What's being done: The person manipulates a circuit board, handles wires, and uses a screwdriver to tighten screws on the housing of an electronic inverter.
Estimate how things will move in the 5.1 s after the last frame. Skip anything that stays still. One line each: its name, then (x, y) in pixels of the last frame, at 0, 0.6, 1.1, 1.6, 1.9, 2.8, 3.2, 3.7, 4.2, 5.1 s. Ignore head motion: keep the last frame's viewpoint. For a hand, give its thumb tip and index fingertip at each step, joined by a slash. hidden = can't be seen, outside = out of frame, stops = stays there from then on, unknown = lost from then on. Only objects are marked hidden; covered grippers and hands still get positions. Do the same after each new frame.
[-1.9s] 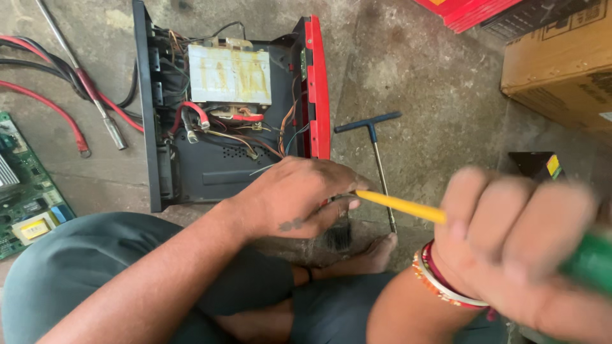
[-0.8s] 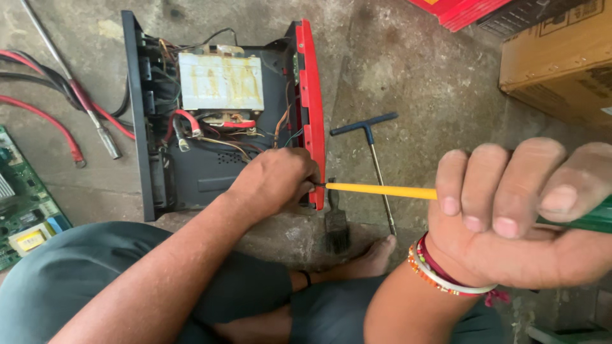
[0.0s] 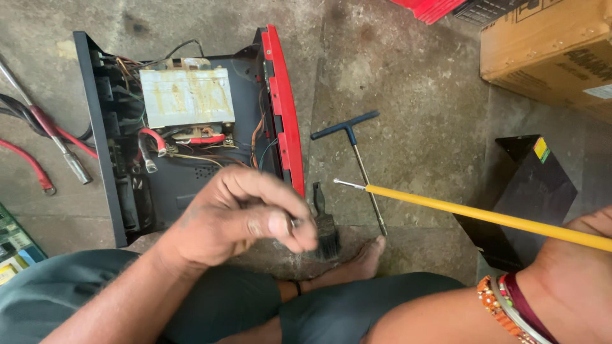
yellow screwdriver with green handle: (531, 226) (520, 226) (514, 225) (513, 223) (512, 222) (500, 219) (495, 217) (490, 215) (489, 214) (492, 208)
small metal screw: (295, 223) (323, 259) (325, 262) (327, 266) (327, 271) (329, 279) (326, 284) (320, 286) (319, 287) hidden
left hand: (282, 221)/(299, 213) (311, 253)/(333, 256) (314, 259)/(335, 263) (315, 263)/(330, 264) (312, 267)/(324, 263) (314, 276)/(329, 272) (311, 276)/(329, 282) (312, 272)/(327, 285) (314, 273)/(327, 290) (278, 167)/(275, 165)
right hand: outside outside/(607, 278) outside outside/(608, 264) outside/(607, 260) outside/(595, 256) outside/(592, 254) outside/(589, 247) outside/(589, 243) outside/(583, 233)

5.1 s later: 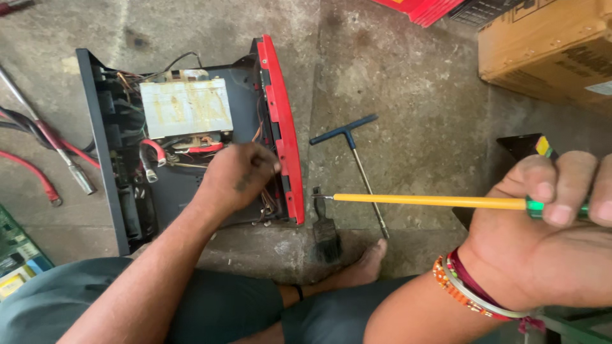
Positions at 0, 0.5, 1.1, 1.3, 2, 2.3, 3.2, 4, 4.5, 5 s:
yellow screwdriver with green handle: (488, 203) (490, 204) (496, 204) (503, 202) (497, 202) (463, 178) (408, 179) (406, 178) (407, 178) (453, 200)
left hand: (272, 165)/(269, 164) (232, 230)/(232, 231) (208, 232)/(209, 233) (217, 230)/(217, 229) (280, 150)/(280, 140) (284, 148)/(286, 140) (274, 160)/(283, 157) (286, 156)/(289, 149) (266, 145)/(269, 144) (262, 152)/(271, 150)
right hand: outside/(581, 226) outside/(588, 224) outside/(584, 228) outside/(590, 227) outside/(585, 215) outside/(554, 178) (584, 196)/(477, 180) (564, 194)/(476, 174) (565, 199)/(490, 186) (597, 273)/(533, 253)

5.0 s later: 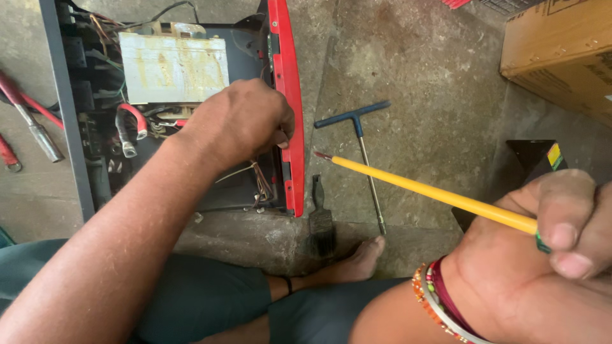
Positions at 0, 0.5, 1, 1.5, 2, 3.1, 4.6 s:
yellow screwdriver with green handle: (492, 212) (458, 203) (455, 204) (462, 208) (454, 205) (429, 134) (442, 125)
left hand: (273, 133)/(283, 133) (286, 142)/(298, 133) (281, 136)/(296, 131) (282, 144)/(291, 137) (281, 144)/(289, 137) (314, 149)/(324, 140) (318, 156)/(311, 133)
right hand: outside/(585, 284) outside/(543, 277) outside/(543, 276) (607, 305)/(547, 288) (580, 313)/(542, 278) (408, 139)/(412, 110) (358, 111)/(381, 110)

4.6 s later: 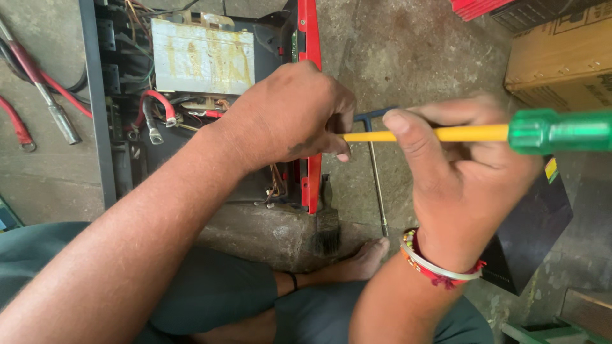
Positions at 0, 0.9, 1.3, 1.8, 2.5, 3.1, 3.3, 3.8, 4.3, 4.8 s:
yellow screwdriver with green handle: (483, 133) (448, 97) (489, 105) (463, 103) (470, 105) (470, 105) (465, 99) (464, 134) (464, 138) (460, 130)
left hand: (341, 155)/(335, 131) (322, 187)/(293, 153) (328, 194)/(296, 126) (329, 192)/(297, 127) (339, 140)/(332, 128) (335, 141)/(333, 130) (349, 144)/(341, 127) (347, 158)/(336, 141) (337, 147)/(328, 139) (335, 143)/(332, 131)
right hand: (398, 113)/(420, 114) (396, 116)/(417, 83) (394, 108)/(415, 93) (390, 98)/(393, 87) (406, 103)/(406, 82) (422, 108)/(414, 87) (414, 105)/(418, 84) outside/(560, 94) outside outside

